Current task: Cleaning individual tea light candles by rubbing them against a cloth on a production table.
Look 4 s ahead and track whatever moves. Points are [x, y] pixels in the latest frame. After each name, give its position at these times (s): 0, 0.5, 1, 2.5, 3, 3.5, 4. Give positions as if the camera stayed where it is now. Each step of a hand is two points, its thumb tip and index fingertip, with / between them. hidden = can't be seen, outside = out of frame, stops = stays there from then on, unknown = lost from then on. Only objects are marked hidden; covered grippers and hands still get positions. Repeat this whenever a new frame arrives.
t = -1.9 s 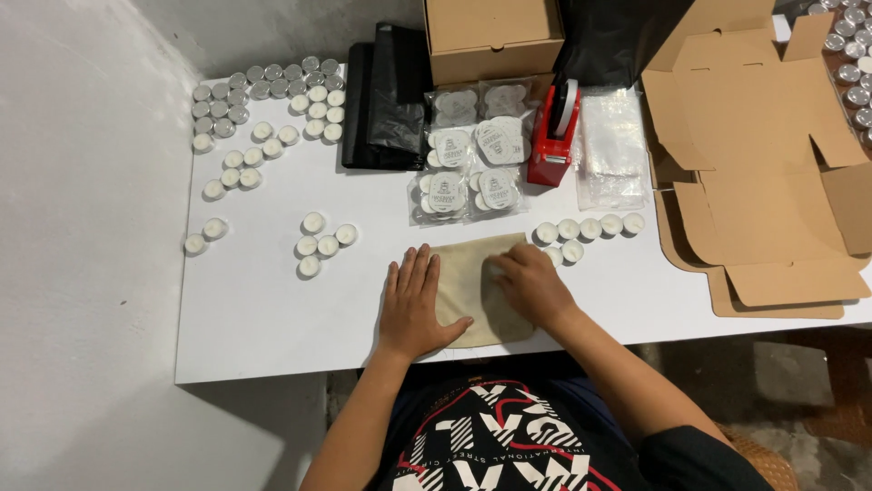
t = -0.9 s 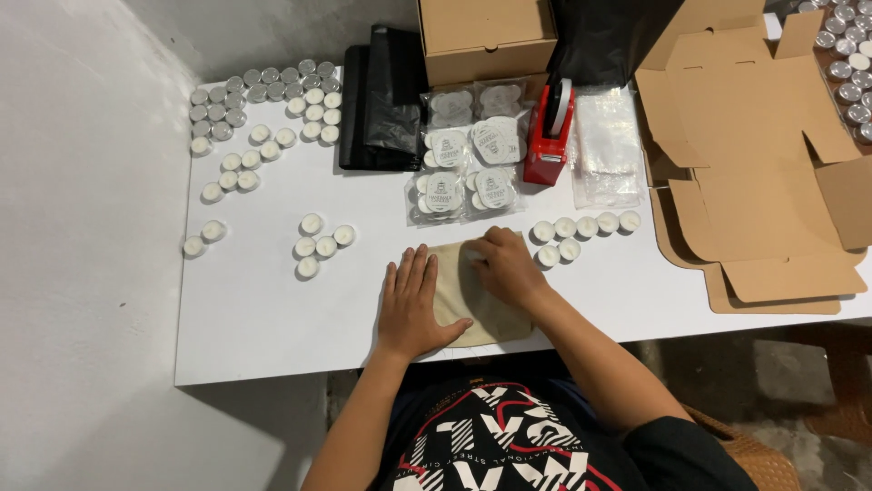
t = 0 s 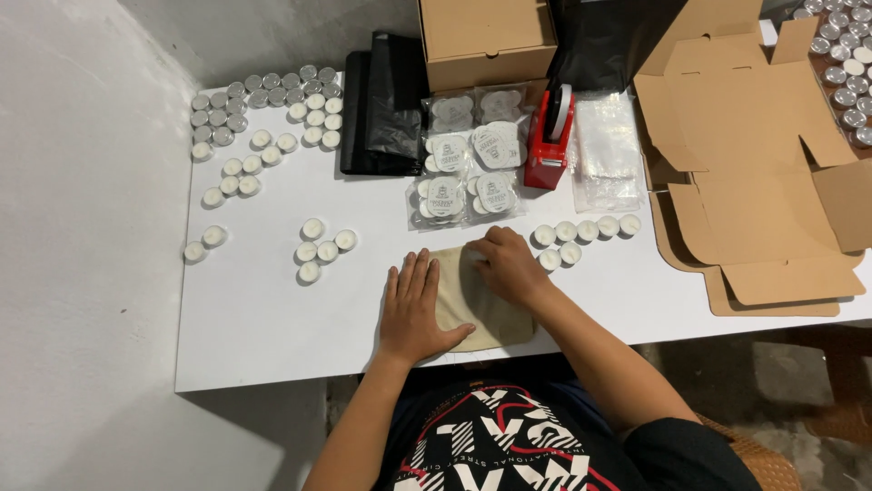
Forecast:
white tea light candle in metal cup: [477, 256] [471, 257] [468, 258] [475, 287] [479, 298] stops
right hand: [478, 263]/[473, 249] [473, 262]/[468, 248] [471, 264]/[466, 250] [473, 292]/[468, 274] [481, 305]/[475, 289] stops

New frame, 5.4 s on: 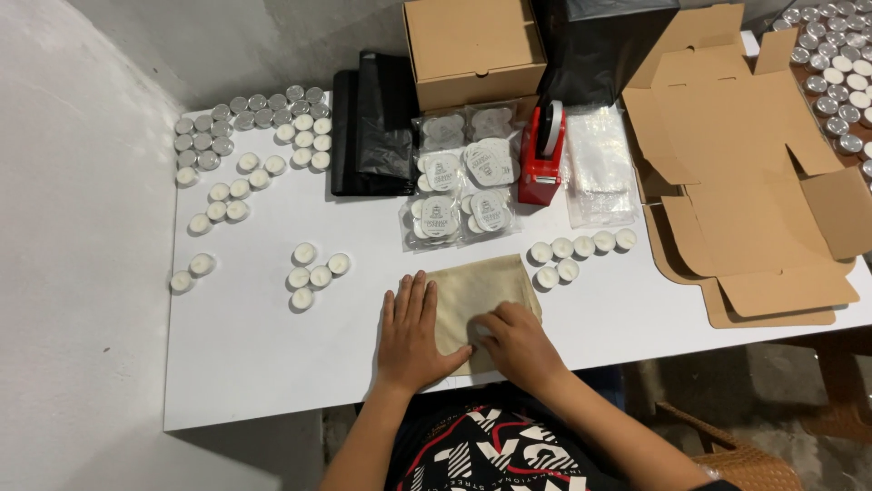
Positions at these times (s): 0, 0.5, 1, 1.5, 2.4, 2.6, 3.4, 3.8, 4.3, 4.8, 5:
white tea light candle in metal cup: [482, 331] [480, 333] [483, 328] [483, 328] [468, 285] [489, 329] [465, 276] [471, 285] [475, 300] [476, 309] [467, 286]
right hand: [484, 337]/[477, 320] [482, 339]/[475, 324] [484, 335]/[479, 320] [484, 334]/[479, 319] [469, 293]/[464, 276] [494, 335]/[483, 321] [468, 284]/[467, 271] [473, 295]/[468, 280] [478, 306]/[473, 292] [478, 313]/[474, 302] [465, 294]/[463, 280]

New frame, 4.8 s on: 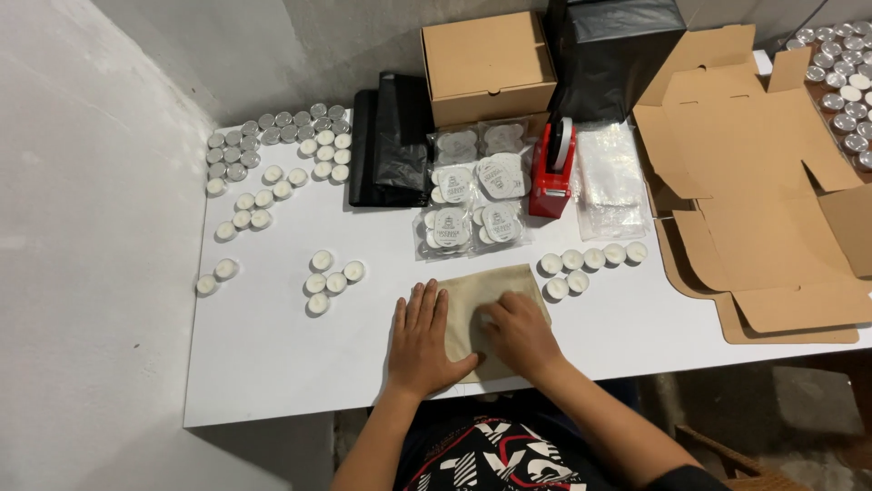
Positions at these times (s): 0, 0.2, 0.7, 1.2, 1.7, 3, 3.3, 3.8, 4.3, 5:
white tea light candle in metal cup: [486, 319] [478, 296] [478, 292] [477, 289] [479, 294] [493, 329] [481, 299] [482, 297] [481, 305] [483, 310]
right hand: [488, 323]/[485, 312] [475, 304]/[474, 290] [478, 301]/[479, 289] [478, 298]/[475, 285] [478, 302]/[478, 289] [489, 340]/[491, 319] [480, 311]/[479, 289] [484, 312]/[479, 287] [480, 313]/[478, 296] [477, 319]/[477, 300]

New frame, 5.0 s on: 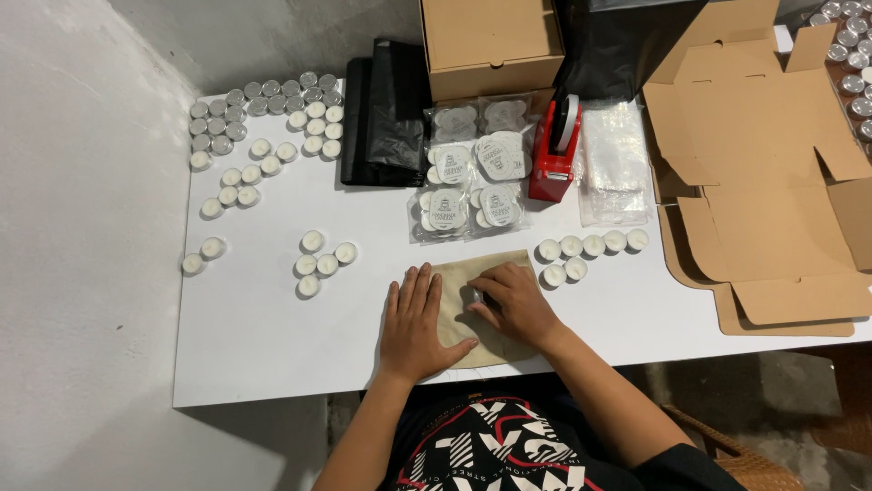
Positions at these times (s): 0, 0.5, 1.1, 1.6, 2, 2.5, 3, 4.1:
white tea light candle in metal cup: [477, 295] [479, 286] [479, 292] [476, 307] [477, 286] [480, 292] [477, 288] [470, 319]
right hand: [470, 304]/[471, 284] [474, 289]/[470, 274] [477, 292]/[472, 280] [468, 316]/[472, 298] [471, 300]/[471, 273] [478, 291]/[472, 281] [474, 297]/[471, 275] [465, 333]/[464, 307]

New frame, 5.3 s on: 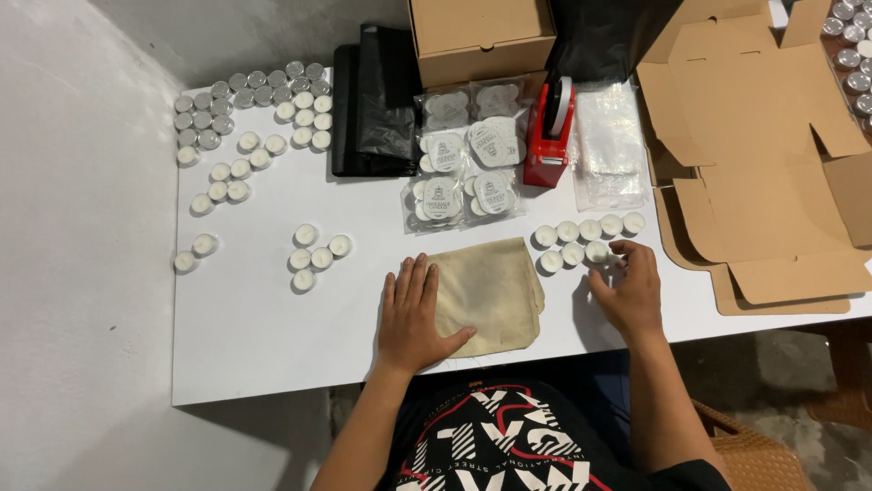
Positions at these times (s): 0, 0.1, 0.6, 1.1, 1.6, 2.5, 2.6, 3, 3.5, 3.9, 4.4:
white tea light candle in metal cup: [339, 245] [339, 245] [340, 244] [341, 244] [390, 261] [458, 299] [461, 278] [475, 268] [462, 265] [470, 259] [458, 272]
left hand: [476, 331]/[436, 267] [475, 331]/[436, 267] [370, 260]/[357, 232] [354, 249]/[345, 229] [409, 271]/[401, 245] [463, 326]/[438, 263] [468, 329]/[439, 264] [471, 333]/[438, 263] stops
right hand: [594, 272]/[614, 248] [572, 275]/[585, 252] [466, 310]/[461, 285] [464, 312]/[461, 285] [464, 310]/[461, 283] [457, 309]/[449, 289] [465, 284]/[456, 264] [476, 275]/[472, 254] [464, 274]/[457, 252] [470, 270]/[467, 248] [456, 279]/[452, 261]

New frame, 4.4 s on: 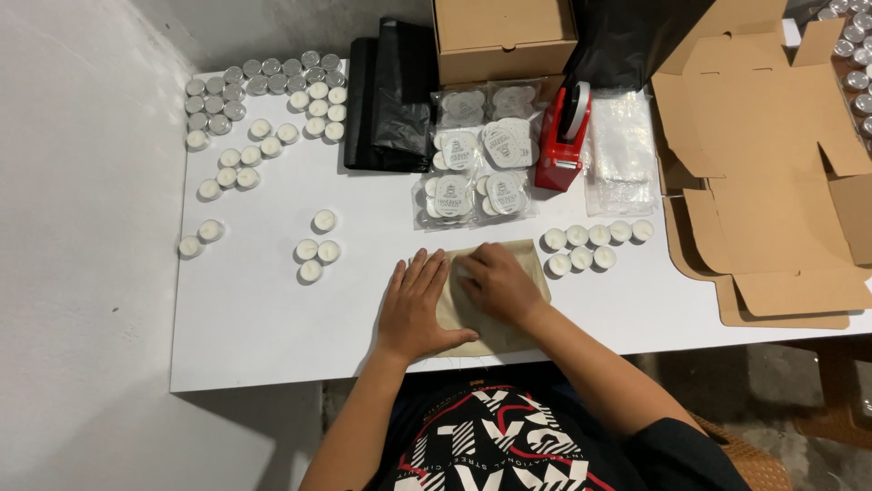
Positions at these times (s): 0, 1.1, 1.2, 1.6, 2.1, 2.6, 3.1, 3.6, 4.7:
white tea light candle in metal cup: [466, 273] [479, 317] [489, 288] [487, 298] [498, 278] [488, 262] [479, 259] [474, 270] [479, 315]
right hand: [463, 280]/[459, 262] [477, 325]/[471, 307] [488, 297]/[483, 277] [486, 307]/[480, 288] [499, 287]/[495, 270] [485, 270]/[482, 250] [475, 266]/[475, 249] [469, 276]/[470, 261] [477, 323]/[474, 306]

